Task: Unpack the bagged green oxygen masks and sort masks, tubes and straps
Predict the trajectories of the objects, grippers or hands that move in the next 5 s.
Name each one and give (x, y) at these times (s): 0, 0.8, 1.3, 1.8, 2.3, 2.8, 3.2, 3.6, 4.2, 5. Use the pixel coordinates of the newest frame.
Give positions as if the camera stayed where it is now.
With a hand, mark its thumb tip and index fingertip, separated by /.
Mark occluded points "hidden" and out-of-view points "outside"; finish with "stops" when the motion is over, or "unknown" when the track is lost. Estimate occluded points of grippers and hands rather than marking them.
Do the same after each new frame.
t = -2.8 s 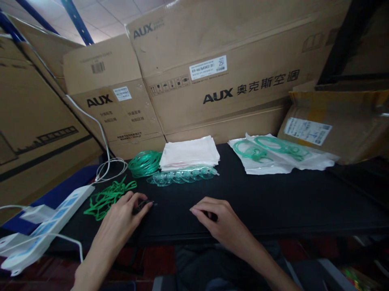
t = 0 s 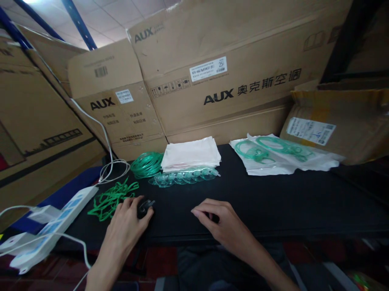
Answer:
clear and white packaging bag: (258, 158) (258, 158) (258, 158) (258, 158) (258, 155) (262, 151) (244, 127) (237, 117) (241, 126) (229, 145)
coiled green oxygen tube: (248, 149) (248, 149) (248, 149) (248, 149) (249, 147) (252, 141) (238, 116) (233, 116) (236, 125) (235, 145)
translucent green oxygen mask: (260, 154) (260, 154) (260, 154) (260, 154) (260, 154) (262, 149) (249, 137) (245, 137) (243, 141) (242, 156)
right hand: (194, 213)/(190, 221) (194, 212)/(190, 220) (195, 212)/(190, 219) (254, 168)/(246, 168) (286, 167)/(281, 167) (277, 171)/(280, 158) (260, 156)/(260, 147) (258, 145)/(256, 137) (249, 142)/(251, 138) (246, 149)/(247, 140)

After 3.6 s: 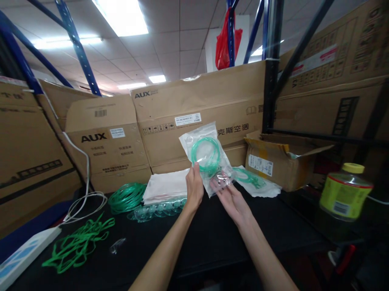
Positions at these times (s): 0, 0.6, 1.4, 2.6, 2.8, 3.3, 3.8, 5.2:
clear and white packaging bag: (207, 158) (209, 164) (203, 178) (169, 181) (171, 182) (176, 184) (177, 182) (176, 185)
coiled green oxygen tube: (206, 155) (209, 162) (208, 178) (232, 197) stops
translucent green oxygen mask: (215, 171) (214, 175) (213, 187) (235, 204) (235, 205) (236, 205) stops
green elastic strap: hidden hidden (222, 189) (247, 209) (247, 210) (248, 212) stops
small clear plastic pieces: (117, 246) (117, 246) (117, 246) (117, 246) (117, 246) (117, 246) hidden (132, 243)
left hand: (196, 163)/(203, 165) (199, 167)/(200, 176) (185, 172)/(189, 176) (164, 186)/(166, 194) (164, 185)/(162, 199) (189, 181)/(178, 175) (193, 171)/(186, 169) (135, 245)/(137, 242)
right hand: (224, 178)/(222, 172) (217, 176)/(219, 172) (214, 182)/(216, 174) (237, 200)/(236, 192) (236, 200)/(235, 193) (237, 199)/(237, 192) stops

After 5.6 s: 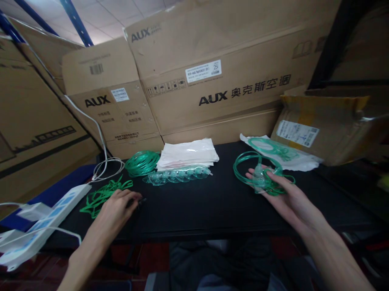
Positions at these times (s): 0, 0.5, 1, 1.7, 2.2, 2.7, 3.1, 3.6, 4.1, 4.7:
coiled green oxygen tube: (255, 168) (238, 187) (230, 214) (216, 200) (218, 200) (218, 200) (219, 201) (219, 200) (224, 207) (221, 207)
translucent green oxygen mask: (260, 178) (242, 202) (253, 215) (232, 196) (226, 194) (227, 194) (227, 193) (228, 191) (239, 187) (284, 187)
green elastic strap: (277, 185) (260, 207) (263, 199) (247, 187) (239, 181) (237, 182) (236, 181) (233, 176) (236, 178) (283, 208)
left hand: (138, 199)/(141, 198) (220, 203)/(225, 188) (230, 203)/(234, 203) (218, 195)/(221, 194) (217, 192)/(219, 193) (215, 192)/(219, 196) (215, 192)/(220, 195) (212, 191)/(219, 196) (216, 195)/(216, 196) (220, 242)/(222, 226)
right hand: (266, 171)/(262, 163) (246, 191)/(240, 183) (247, 196)/(235, 200) (227, 197)/(219, 188) (225, 197)/(221, 189) (226, 197)/(221, 191) (228, 198)/(221, 190) (236, 195)/(222, 189) (242, 192)/(232, 184) (290, 176)/(278, 177)

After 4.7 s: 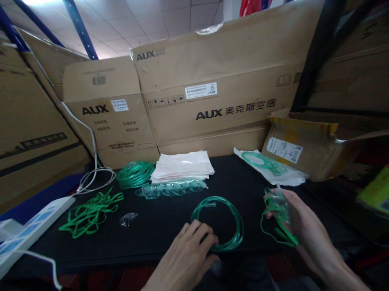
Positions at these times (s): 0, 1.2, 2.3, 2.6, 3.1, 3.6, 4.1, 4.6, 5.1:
coiled green oxygen tube: (217, 224) (136, 170) hidden hidden hidden hidden hidden hidden hidden
translucent green oxygen mask: (277, 204) (271, 208) (224, 203) (226, 204) (234, 202) (222, 205) (237, 198) (225, 202) (220, 207)
green elastic strap: (278, 226) (268, 226) (221, 224) (220, 224) (219, 217) (216, 225) (221, 215) (218, 219) (213, 231)
left hand: (216, 266)/(219, 247) (124, 164)/(118, 172) (219, 218)/(220, 222) (216, 219)/(215, 225) (209, 212)/(205, 223) (217, 218)/(215, 220) (213, 215)/(210, 223) (218, 214)/(218, 218) (217, 213)/(209, 222)
right hand: (282, 193)/(271, 194) (274, 195)/(265, 193) (218, 208)/(221, 199) (222, 208)/(227, 197) (229, 199)/(235, 191) (218, 210)/(222, 198) (234, 196)/(242, 189) (222, 209)/(225, 198) (216, 214)/(218, 203)

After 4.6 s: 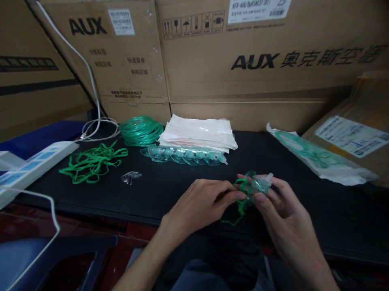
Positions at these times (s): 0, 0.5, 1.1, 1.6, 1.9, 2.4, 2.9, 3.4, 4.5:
translucent green oxygen mask: (257, 185) (252, 191) (262, 185) (257, 187) (255, 191) (251, 194) (253, 191) (288, 182) (280, 205)
green elastic strap: (241, 202) (233, 215) (229, 230) (233, 224) (233, 226) (235, 228) (237, 225) (242, 226) (249, 201)
left hand: (244, 197)/(239, 200) (240, 195)/(226, 201) (236, 198)/(230, 208) (236, 201)/(230, 211) (243, 198)/(232, 200) (237, 196)/(231, 200) (232, 199)/(231, 206) (232, 197)/(228, 205) (243, 208)/(246, 209)
right hand: (252, 192)/(254, 179) (245, 198)/(250, 185) (255, 190)/(267, 180) (253, 193)/(258, 178) (249, 197)/(253, 181) (247, 202)/(249, 187) (250, 196)/(255, 181) (290, 181)/(296, 178) (289, 192)/(268, 181)

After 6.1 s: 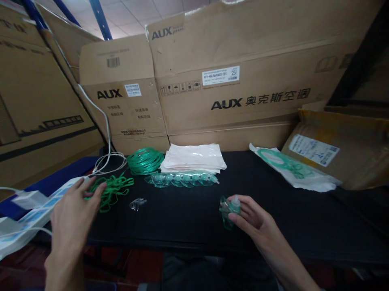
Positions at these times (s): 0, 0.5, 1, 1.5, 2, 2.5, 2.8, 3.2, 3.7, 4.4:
translucent green oxygen mask: (230, 211) (231, 208) (227, 198) (226, 202) (230, 184) (213, 176) (212, 172) (212, 176) stops
left hand: (108, 180)/(104, 180) (224, 206)/(227, 195) (220, 204)/(218, 188) (215, 199)/(219, 191) (204, 179)/(207, 176) (207, 177)/(211, 170) (207, 177)/(211, 167) (208, 177)/(214, 169) (205, 177)/(210, 171) (202, 176)/(208, 169)
right hand: (230, 212)/(227, 203) (227, 206)/(226, 196) (231, 198)/(229, 188) (228, 213)/(222, 193) (222, 186)/(224, 183) (214, 176)/(212, 169) (216, 175)/(213, 171) (215, 176)/(208, 171) (217, 177)/(208, 169) (220, 173)/(217, 162)

